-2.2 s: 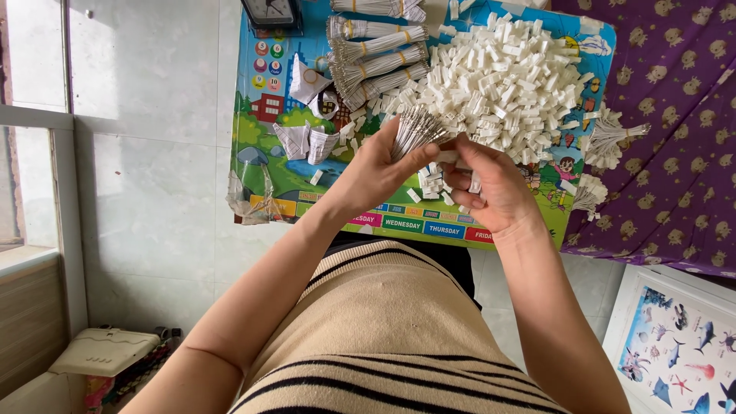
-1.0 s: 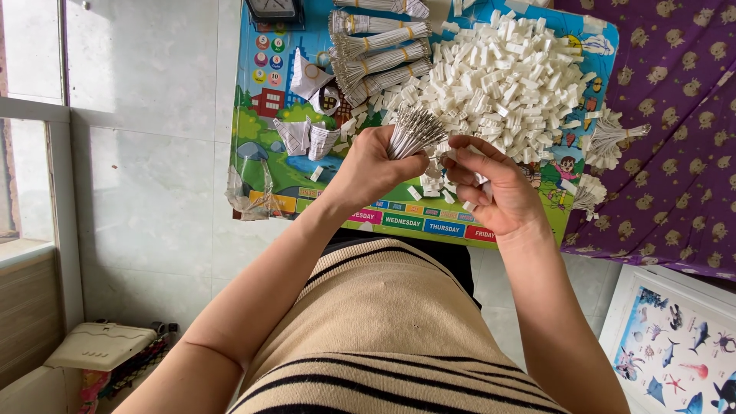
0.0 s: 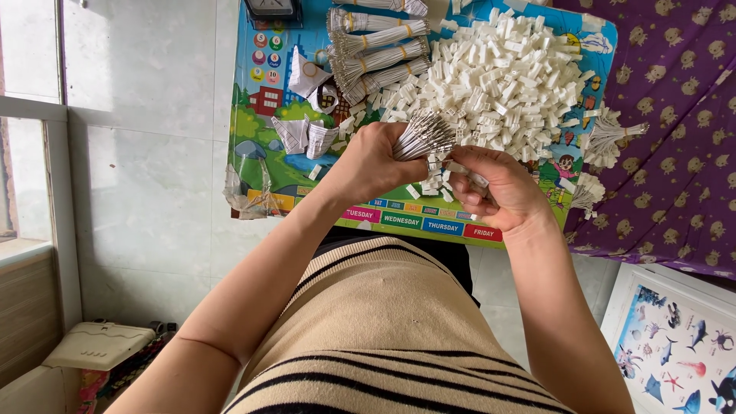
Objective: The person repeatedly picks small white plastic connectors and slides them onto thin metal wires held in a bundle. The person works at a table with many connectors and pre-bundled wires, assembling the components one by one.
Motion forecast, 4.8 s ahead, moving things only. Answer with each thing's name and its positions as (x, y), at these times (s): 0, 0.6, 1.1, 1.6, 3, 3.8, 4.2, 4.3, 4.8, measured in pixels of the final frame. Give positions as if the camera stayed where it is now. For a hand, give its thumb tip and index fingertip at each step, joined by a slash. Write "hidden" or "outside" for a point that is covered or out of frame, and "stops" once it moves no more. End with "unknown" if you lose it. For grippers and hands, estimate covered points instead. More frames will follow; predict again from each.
bundle of white metal-tipped wires: (416, 140) (419, 140) (422, 147) (423, 147) (413, 131) (420, 135) (411, 133) (413, 132) (405, 130)
left hand: (428, 168)/(410, 168) (428, 167)/(407, 166) (430, 166)/(415, 163) (426, 164)/(413, 159) (432, 162)/(423, 161) (434, 159)/(416, 165) (432, 151)/(413, 163) (432, 155)/(411, 166) (429, 143)/(410, 158)
right hand: (454, 149)/(450, 164) (448, 155)/(441, 165) (448, 156)/(447, 170) (450, 162)/(456, 174) (472, 157)/(466, 148) (463, 148)/(452, 142) (454, 147)/(444, 140) (451, 149)/(444, 140) (491, 148)/(476, 134)

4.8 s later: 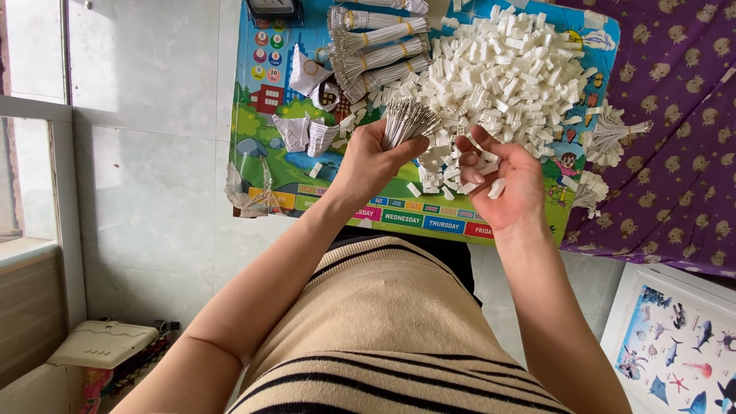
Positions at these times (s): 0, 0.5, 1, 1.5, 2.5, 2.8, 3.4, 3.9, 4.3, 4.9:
bundle of white metal-tipped wires: (404, 127) (406, 134) (415, 137) (422, 144) (410, 131) (403, 134) (403, 129) (407, 132) (411, 134) (419, 133)
handful of white plastic connectors: (483, 173) (475, 177) (485, 186) (481, 193) (484, 177) (463, 164) (464, 165) (460, 157) stops
left hand: (428, 139)/(408, 154) (432, 152)/(414, 161) (434, 165)/(411, 171) (435, 165)/(417, 167) (426, 150)/(414, 154) (418, 156)/(406, 156) (423, 154)/(413, 153) (424, 161)/(413, 158) (429, 163)/(416, 163) (436, 158)/(419, 165)
right hand: (491, 145)/(475, 131) (469, 140)/(457, 141) (468, 155)/(454, 143) (461, 168)/(453, 150) (483, 152)/(466, 131) (472, 153)/(459, 137) (434, 156)/(430, 157) (455, 165)/(449, 141) (463, 156)/(456, 135) (453, 158)/(460, 141)

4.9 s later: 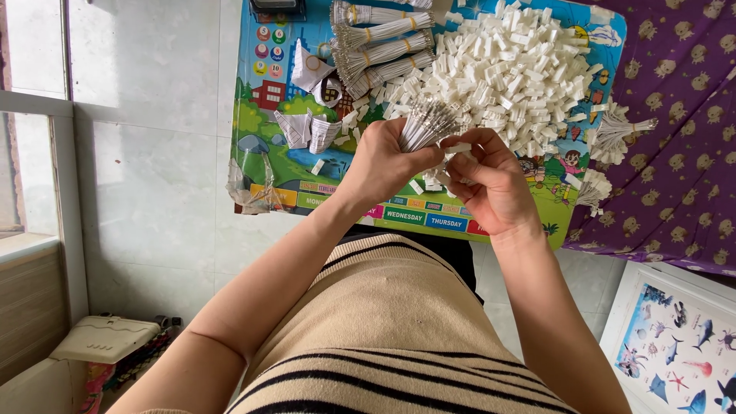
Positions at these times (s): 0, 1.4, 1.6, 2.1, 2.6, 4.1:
handful of white plastic connectors: (461, 155) (480, 173) (478, 175) (477, 170) (474, 173) (481, 170)
right hand: (456, 155)/(464, 138) (466, 150)/(456, 137) (459, 153)/(454, 148) (469, 144)/(458, 127) (468, 150)/(454, 147) (472, 152)/(461, 134)

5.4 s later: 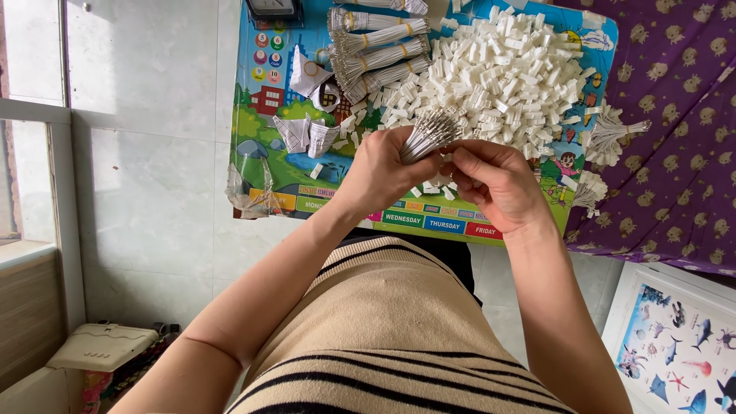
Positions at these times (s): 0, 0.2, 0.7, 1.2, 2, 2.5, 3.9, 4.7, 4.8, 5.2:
bundle of white metal-tipped wires: (424, 138) (423, 138) (410, 130) (412, 139) (419, 137) (409, 124) (405, 130) (400, 119) (378, 84) (272, 90)
left hand: (439, 162)/(421, 168) (440, 156)/(420, 167) (428, 153)/(414, 162) (426, 163)/(413, 172) (431, 162)/(411, 175) (426, 141)/(411, 152) (425, 153)/(405, 158) (420, 140)/(400, 152) (403, 108)/(386, 124) (303, 95)/(293, 122)
right hand: (457, 154)/(446, 147) (451, 154)/(441, 146) (480, 148)/(473, 125) (468, 144)/(458, 127) (449, 146)/(454, 145) (483, 137)/(482, 128) (454, 152)/(453, 136) (431, 138)/(431, 133) (427, 115)/(433, 98) (344, 230)/(331, 194)

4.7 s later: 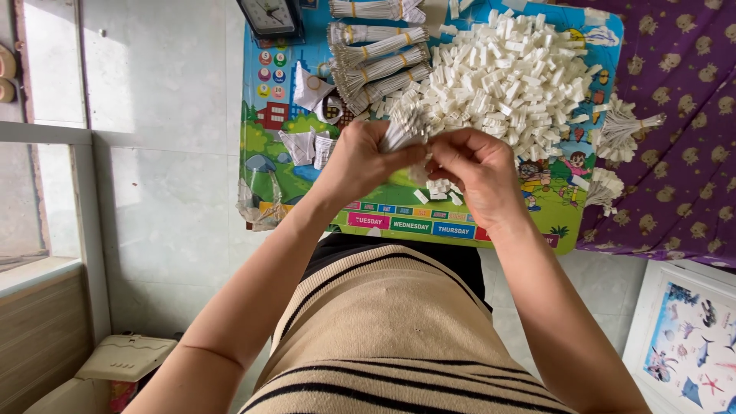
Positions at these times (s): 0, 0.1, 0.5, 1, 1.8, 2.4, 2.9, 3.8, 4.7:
bundle of white metal-tipped wires: (401, 131) (378, 98) (276, 108) (279, 116) (316, 113) (361, 121) (380, 125) (393, 146) (392, 139)
handful of white plastic connectors: hidden hidden hidden hidden hidden (447, 124) (459, 166) (465, 179) (467, 183)
left hand: (423, 151)/(403, 163) (404, 121)/(388, 136) (307, 112)/(298, 138) (307, 119)/(296, 149) (339, 113)/(322, 127) (384, 138)/(365, 151) (403, 146)/(393, 153) (407, 154)/(379, 168) (406, 154)/(374, 167)
right hand: (434, 147)/(434, 142) (429, 126)/(434, 108) (353, 240)/(339, 205) (353, 165)/(353, 150) (366, 162)/(374, 158) (451, 98)/(437, 91) (436, 134)/(428, 125) (444, 146)/(427, 149) (444, 145)/(429, 149)

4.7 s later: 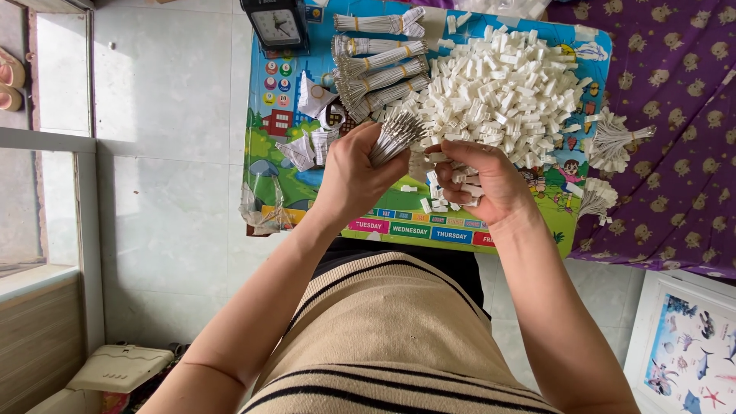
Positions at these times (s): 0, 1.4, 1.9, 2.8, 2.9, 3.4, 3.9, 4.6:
handful of white plastic connectors: (465, 183) (466, 169) (459, 194) (463, 193) (461, 193) (455, 193) (453, 196) (461, 186)
left hand: (406, 153)/(376, 166) (412, 152)/(399, 167) (409, 160)/(394, 168) (417, 167)/(398, 178) (418, 165)/(397, 176) (411, 159)/(389, 172) (412, 156)/(387, 171) (411, 147)/(394, 165)
right hand: (443, 146)/(428, 151) (481, 134)/(452, 131) (428, 156)/(422, 159) (450, 149)/(441, 142) (448, 149)/(438, 144) (443, 145)/(435, 139) (438, 152)/(432, 147) (444, 157)/(438, 140)

